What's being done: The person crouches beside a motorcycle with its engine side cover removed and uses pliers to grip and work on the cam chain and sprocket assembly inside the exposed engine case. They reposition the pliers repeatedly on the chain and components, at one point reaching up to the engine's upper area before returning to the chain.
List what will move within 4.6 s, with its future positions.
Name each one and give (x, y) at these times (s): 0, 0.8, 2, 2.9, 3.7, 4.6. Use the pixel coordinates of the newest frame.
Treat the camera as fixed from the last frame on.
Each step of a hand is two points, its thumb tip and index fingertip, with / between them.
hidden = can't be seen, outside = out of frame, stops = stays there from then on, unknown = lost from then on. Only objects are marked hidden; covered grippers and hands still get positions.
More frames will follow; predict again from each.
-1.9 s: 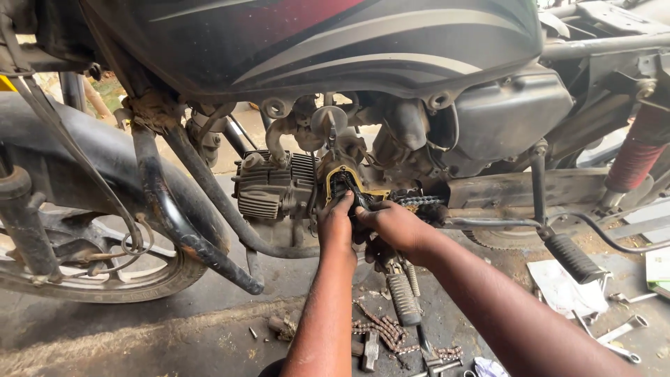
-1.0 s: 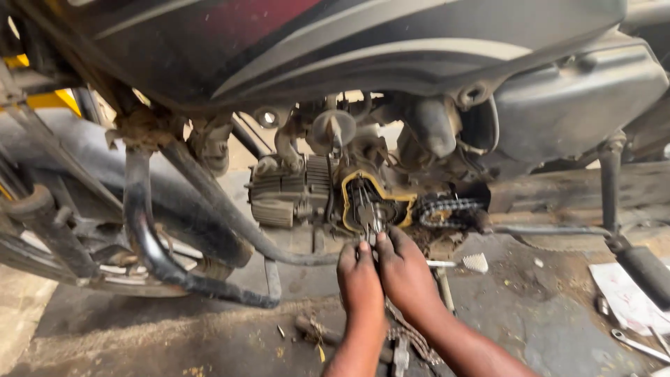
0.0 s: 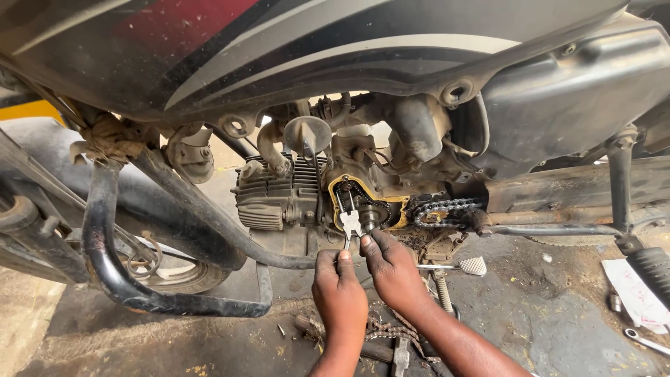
left hand: (343, 250)/(346, 258) (351, 251)/(361, 257) (342, 247)/(350, 244) (339, 249)/(340, 252) (332, 250)/(334, 254) (335, 249)/(340, 253)
right hand: (365, 238)/(366, 244) (367, 236)/(362, 252) (355, 231)/(352, 246) (353, 231)/(349, 242) stops

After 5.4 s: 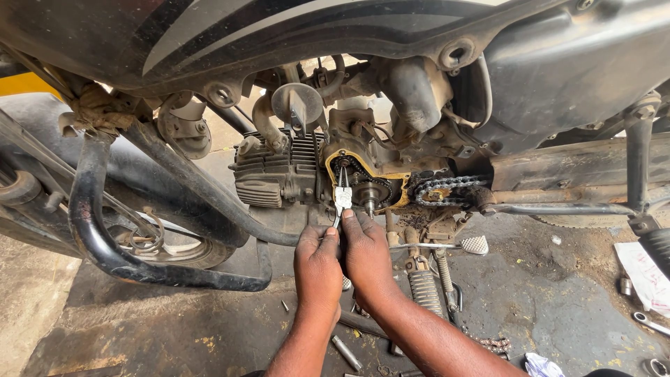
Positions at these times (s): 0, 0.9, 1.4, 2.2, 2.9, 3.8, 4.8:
left hand: (330, 230)/(340, 230) (329, 230)/(339, 232) (341, 227)/(352, 228) (333, 224)/(337, 225) (338, 224)/(340, 228) (341, 228)/(343, 233) (344, 226)/(346, 235)
right hand: (348, 213)/(334, 227) (348, 213)/(333, 227) (354, 208)/(344, 223) (347, 208)/(334, 218) (349, 205)/(340, 219) (352, 207)/(344, 224) (357, 203)/(361, 224)

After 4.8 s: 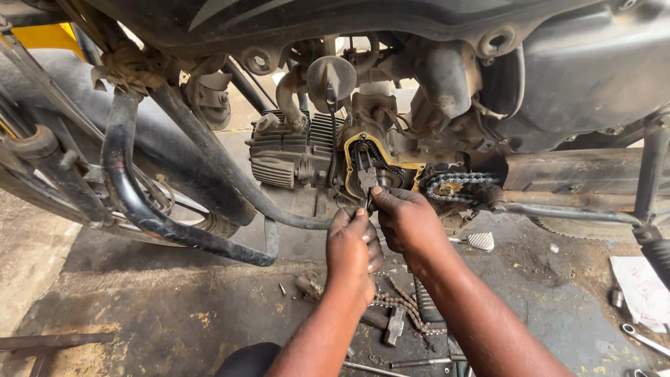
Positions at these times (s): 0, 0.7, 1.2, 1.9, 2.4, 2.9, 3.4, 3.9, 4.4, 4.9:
left hand: (362, 209)/(363, 218) (368, 209)/(372, 218) (363, 207)/(366, 215) (361, 201)/(363, 210) (366, 201)/(369, 209) (365, 201)/(370, 207) (364, 201)/(367, 209) (365, 202)/(370, 206) (358, 206)/(358, 213) (360, 206)/(366, 215)

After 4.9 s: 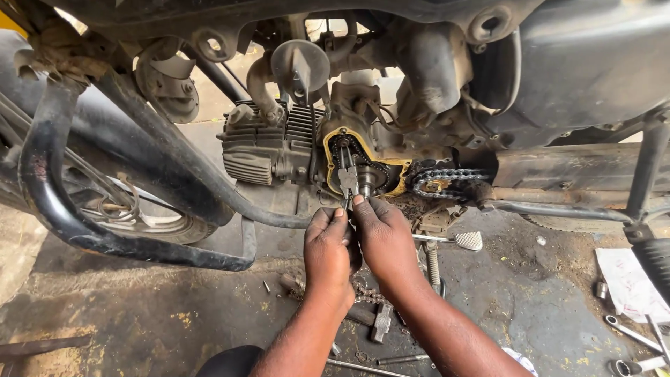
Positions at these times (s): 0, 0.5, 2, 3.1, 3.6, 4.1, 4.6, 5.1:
right hand: (357, 198)/(348, 219) (356, 198)/(343, 216) (358, 200)/(355, 209) (354, 204)/(353, 197) stops

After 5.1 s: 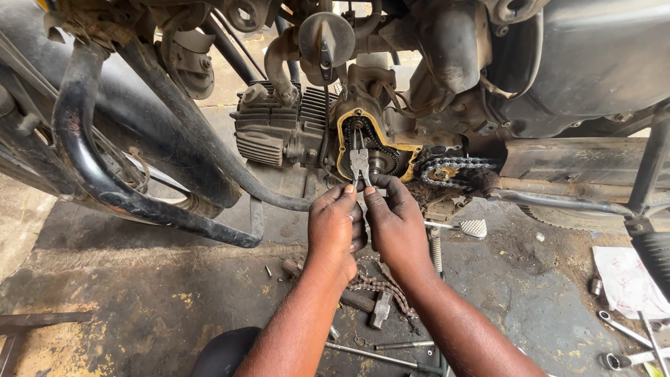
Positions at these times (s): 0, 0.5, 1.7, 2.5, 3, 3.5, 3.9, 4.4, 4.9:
thin dark screwdriver: hidden hidden hidden (377, 124) (364, 123) stops
right hand: (373, 186)/(368, 185) outside unknown

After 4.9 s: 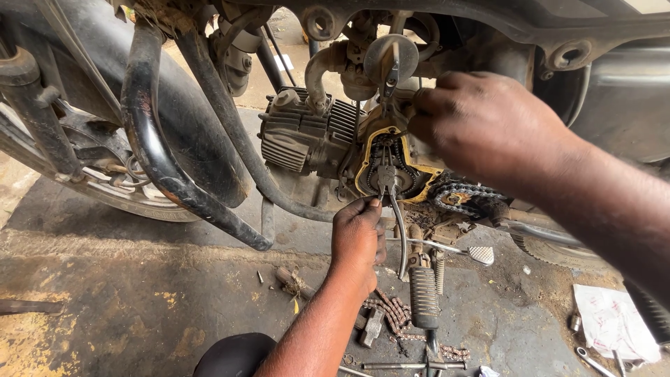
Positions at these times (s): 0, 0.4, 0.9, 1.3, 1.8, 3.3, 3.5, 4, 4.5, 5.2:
thin dark screwdriver: (405, 132) (400, 132) (399, 130) (403, 130) (402, 131) (417, 159) (417, 160) (417, 159) (416, 158) (415, 153)
right hand: (436, 137)/(421, 122) (428, 129)/(404, 117) (429, 129)/(406, 115) (441, 122)/(432, 118) (457, 129)/(447, 131) (429, 184)/(429, 162) (428, 184)/(432, 171) (426, 181)/(429, 166) (426, 180)/(431, 167) (432, 177)/(428, 153)

